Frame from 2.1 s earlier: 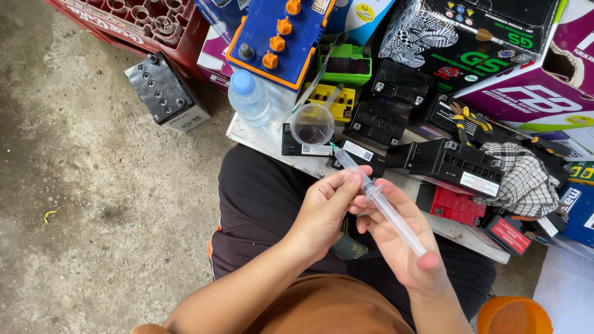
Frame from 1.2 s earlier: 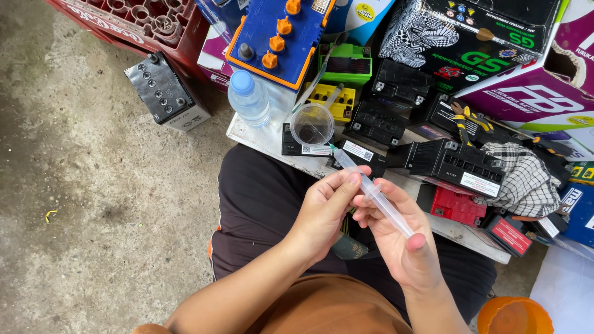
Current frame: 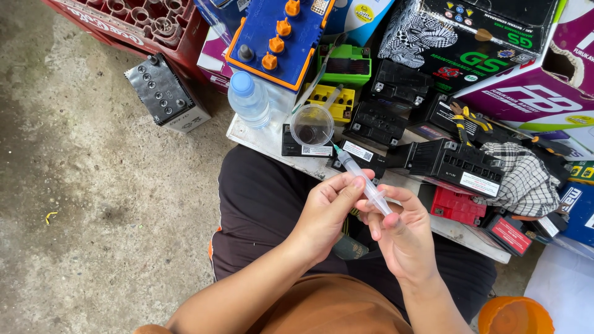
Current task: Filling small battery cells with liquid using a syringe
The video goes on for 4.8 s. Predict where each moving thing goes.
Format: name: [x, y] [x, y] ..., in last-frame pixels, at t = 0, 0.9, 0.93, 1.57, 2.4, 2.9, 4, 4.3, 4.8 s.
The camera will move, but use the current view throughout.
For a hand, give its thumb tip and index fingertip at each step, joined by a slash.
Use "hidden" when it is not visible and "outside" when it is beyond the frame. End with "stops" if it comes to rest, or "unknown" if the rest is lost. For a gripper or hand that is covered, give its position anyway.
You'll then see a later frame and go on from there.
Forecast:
clear plastic syringe with green needle hub: [363, 181] [359, 174] [359, 174] [411, 187] outside outside [563, 145] [561, 142] [571, 135]
left hand: [359, 184]/[374, 177] [361, 183]/[374, 175] [362, 181]/[374, 172] [410, 190]/[414, 181] [464, 142]/[463, 128] [436, 147]/[441, 126] [423, 176]/[430, 127] stops
right hand: [395, 221]/[385, 191] [386, 207]/[380, 190] [385, 205]/[380, 189] [432, 211]/[441, 190] outside outside [593, 140]/outside outside outside/[583, 108]

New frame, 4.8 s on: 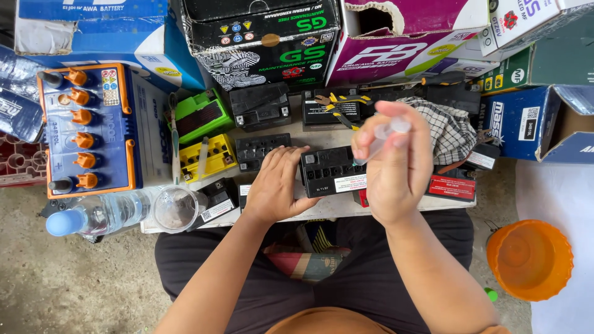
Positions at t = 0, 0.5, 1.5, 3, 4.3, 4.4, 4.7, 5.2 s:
clear plastic syringe with green needle hub: [381, 141] [350, 135] [348, 150] [359, 119] [358, 128] [354, 131] [352, 133] [382, 141]
right hand: [398, 134]/[382, 109] [353, 133]/[333, 112] [354, 155]/[326, 139] [375, 108]/[348, 125] [373, 117]/[345, 144] [369, 121]/[342, 147] [364, 123]/[341, 153] [405, 142]/[364, 161]

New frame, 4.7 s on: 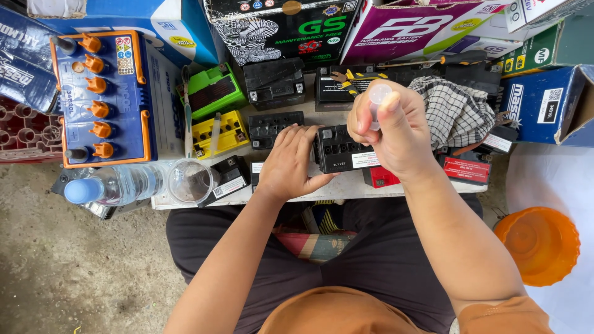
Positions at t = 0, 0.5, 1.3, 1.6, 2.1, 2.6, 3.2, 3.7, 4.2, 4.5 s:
clear plastic syringe with green needle hub: [377, 106] [409, 112] [422, 119] [505, 135] [368, 158] [253, 163] [240, 158] [323, 127] [462, 131] [450, 132]
left hand: [339, 175]/[320, 127] [338, 175]/[321, 126] [340, 174]/[322, 125] [340, 168]/[320, 125] [338, 168]/[320, 121] [322, 161]/[316, 133] [311, 163]/[298, 128] [328, 173]/[316, 129] [334, 167]/[313, 125] [335, 168]/[314, 126]
right hand: [392, 93]/[363, 128] [436, 110]/[388, 135] [467, 116]/[401, 142] outside/[477, 157] [450, 163]/[370, 175] [294, 144]/[260, 160] [260, 137]/[240, 126] [367, 116]/[368, 69] [533, 134]/[544, 87] [507, 134]/[509, 95]

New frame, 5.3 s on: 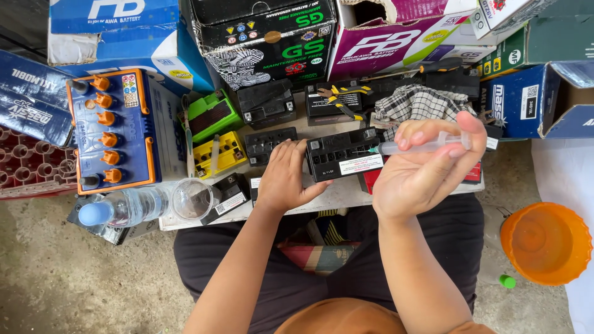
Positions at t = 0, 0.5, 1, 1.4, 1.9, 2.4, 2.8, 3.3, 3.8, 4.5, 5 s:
clear plastic syringe with green needle hub: [418, 146] [406, 154] [389, 156] [388, 158] [370, 151] [343, 148] [357, 142] [362, 140] [367, 137] [357, 125] [347, 101]
right hand: [462, 148]/[462, 114] [435, 162]/[441, 132] [393, 159]/[394, 131] [392, 161]/[392, 138] [363, 150]/[356, 133] [337, 152]/[325, 124] [354, 145]/[344, 114] [351, 145]/[349, 118] [365, 140]/[354, 111] [354, 127]/[343, 98] [341, 106]/[330, 81]

